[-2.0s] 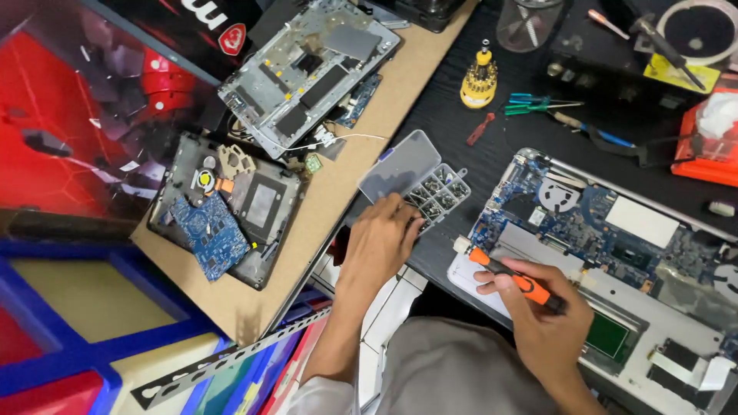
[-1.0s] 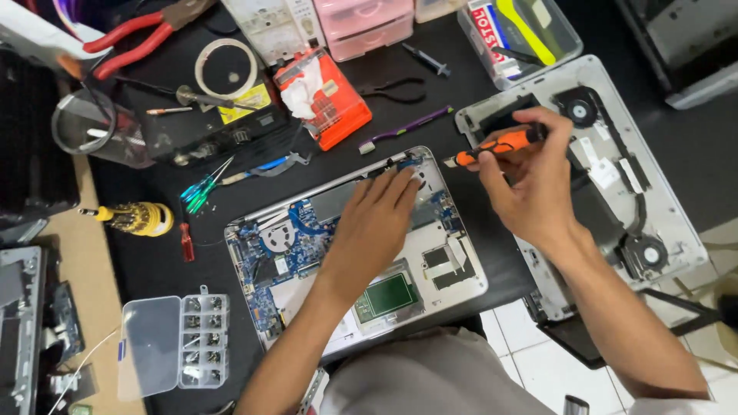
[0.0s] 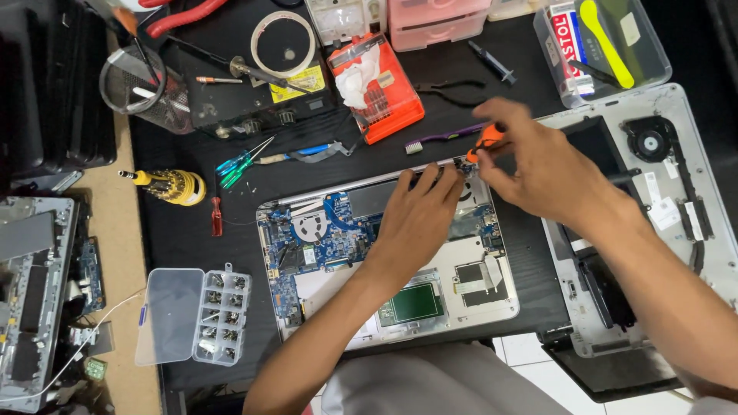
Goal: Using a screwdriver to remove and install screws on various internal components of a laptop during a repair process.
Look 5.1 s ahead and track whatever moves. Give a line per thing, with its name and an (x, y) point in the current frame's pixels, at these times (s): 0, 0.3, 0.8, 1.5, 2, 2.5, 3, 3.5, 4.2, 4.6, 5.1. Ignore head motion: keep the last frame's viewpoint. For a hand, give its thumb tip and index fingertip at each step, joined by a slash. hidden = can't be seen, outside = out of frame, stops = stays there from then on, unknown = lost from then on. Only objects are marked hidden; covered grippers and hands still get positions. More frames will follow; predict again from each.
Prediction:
orange and black screwdriver: (488, 141) (477, 144) (478, 146) (475, 147) (476, 150) (466, 156) hidden hidden (464, 161) stops
right hand: (482, 165)/(480, 115) (468, 159)/(485, 146) (478, 162)/(483, 156) (469, 156)/(484, 155) (473, 158)/(477, 159) (490, 157)/(478, 149) (485, 153)/(479, 141) (476, 153)/(478, 148) (471, 155)/(472, 141) (477, 159)/(472, 151) (488, 156)/(484, 157)

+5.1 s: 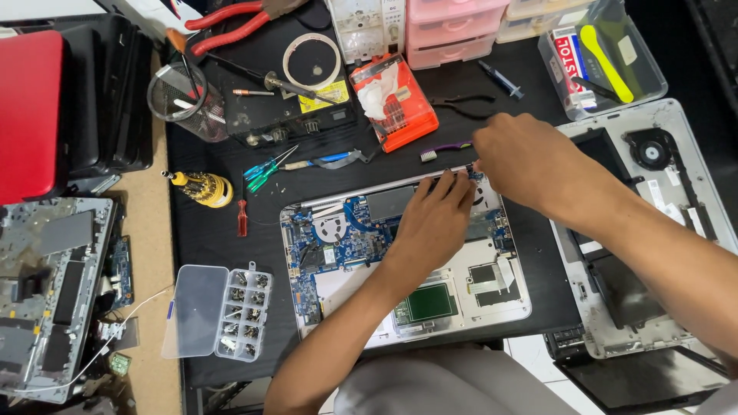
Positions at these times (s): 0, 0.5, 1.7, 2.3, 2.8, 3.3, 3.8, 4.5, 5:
orange and black screwdriver: (479, 165) (478, 163) (475, 165) (480, 164) (531, 156) (577, 179) (572, 222) (431, 293) (399, 313)
left hand: (460, 209)/(472, 186) (458, 210)/(472, 185) (457, 209)/(473, 185) (456, 209)/(473, 185) (461, 205)/(472, 176) (446, 175)/(474, 169) (453, 191)/(453, 200) (202, 368)/(203, 363) (246, 339)/(239, 331)
right hand: (500, 161)/(496, 162) (481, 155)/(497, 161) (482, 162)/(478, 151) (485, 162)/(483, 150) (520, 167)/(524, 151) (554, 183)/(566, 169) (563, 219)/(572, 213) (430, 282)/(429, 285) (394, 323)/(396, 304)

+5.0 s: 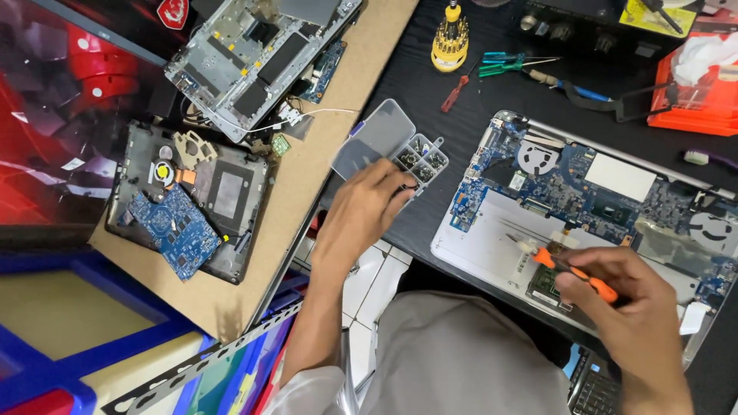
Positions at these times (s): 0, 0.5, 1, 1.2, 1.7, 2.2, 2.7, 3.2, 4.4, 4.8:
orange and black screwdriver: (571, 272) (583, 260) (691, 328) (716, 348) outside outside outside outside outside outside
tiny screw: hidden hidden (608, 271) (634, 286) (677, 294) (690, 297) hidden hidden hidden hidden
left hand: (412, 195)/(410, 184) (435, 186)/(440, 184) (583, 264)/(595, 258) (616, 274)/(632, 268) (659, 282)/(674, 277) (695, 286)/(724, 277) (703, 268)/(724, 233) outside (730, 250)/outside (732, 251)/outside
right hand: (560, 278)/(570, 264) (575, 268)/(588, 258) (676, 333)/(705, 315) (703, 350)/(733, 340) (725, 349)/outside outside outside outside outside outside

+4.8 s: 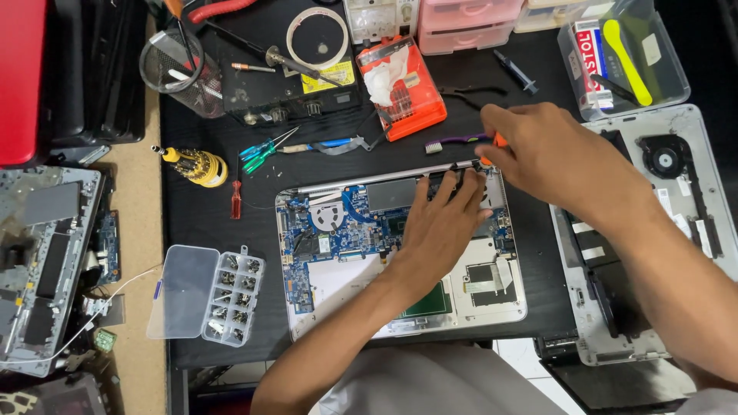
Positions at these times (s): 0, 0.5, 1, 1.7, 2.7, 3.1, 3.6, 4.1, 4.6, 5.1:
orange and black screwdriver: (496, 143) (489, 159) (487, 159) (486, 157) (485, 157) (487, 157) (488, 159) (633, 247) (628, 284) (597, 270)
left hand: (490, 213)/(480, 176) (489, 213)/(481, 177) (493, 214)/(480, 180) (491, 213)/(480, 181) (492, 212)/(481, 180) (488, 208)/(479, 181) (484, 212)/(479, 184) (479, 213)/(478, 178) (444, 177)/(461, 165) (447, 172)/(466, 167)
right hand: (484, 150)/(509, 146) (488, 158)/(506, 152) (500, 156)/(493, 156) (496, 147)/(504, 155) (495, 154)/(499, 154) (494, 155)/(501, 154) (485, 149)/(508, 152) (601, 250)/(608, 233) (611, 281)/(634, 267) (583, 265)/(625, 255)

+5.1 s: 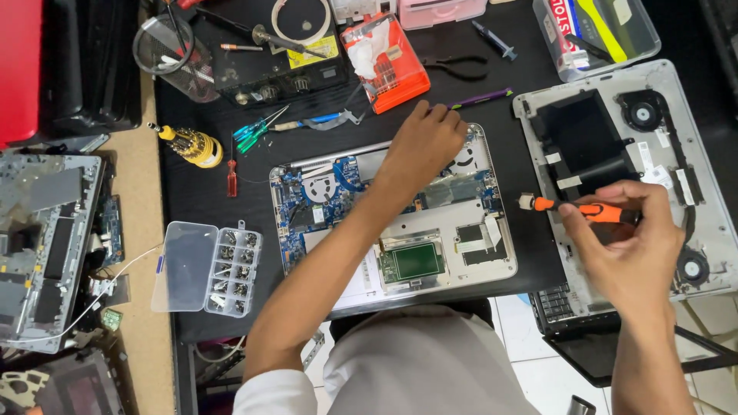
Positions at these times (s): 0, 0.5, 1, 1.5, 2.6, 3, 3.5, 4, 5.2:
orange and black screwdriver: (580, 210) (592, 217) (596, 235) (543, 234) (517, 249) (531, 275) (578, 283) (576, 193) (514, 181)
tiny screw: hidden hidden (512, 238) (451, 247) (423, 259) (437, 259) hidden hidden hidden
left hand: (435, 138)/(452, 131) (475, 212)/(476, 211) (494, 254)/(494, 219) (456, 256)/(437, 242) (412, 270)/(402, 255) (432, 264)/(430, 254) (468, 274)/(467, 245) (491, 233)/(483, 201) (494, 227)/(490, 197)
right hand: (566, 206)/(605, 193) (579, 208)/(613, 209) (597, 217)/(620, 226) (541, 214)/(558, 224) (519, 232)/(542, 234) (526, 270)/(568, 267) (566, 287)/(619, 282) (560, 204)/(595, 176) (517, 188)/(520, 193)

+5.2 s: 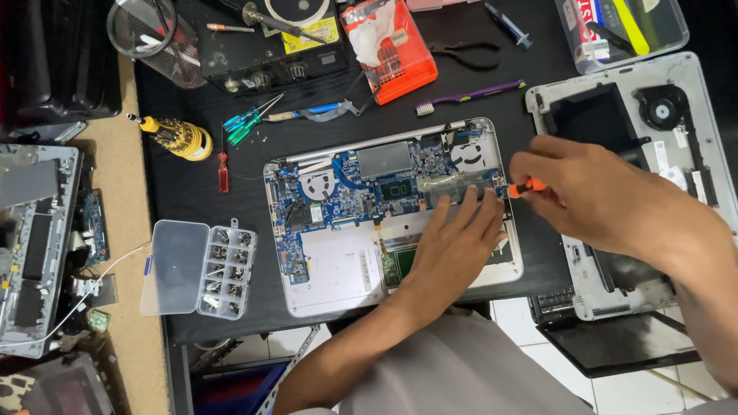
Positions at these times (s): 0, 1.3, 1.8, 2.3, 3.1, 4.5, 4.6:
orange and black screwdriver: (528, 186) (509, 194) (514, 195) (517, 194) (515, 192) (588, 191) (587, 192)
right hand: (531, 193)/(533, 199) (544, 195)/(539, 206) (528, 203)/(531, 201) (528, 204)/(521, 200) (517, 190)/(542, 200) (570, 190)/(576, 188) (570, 193)/(579, 188)

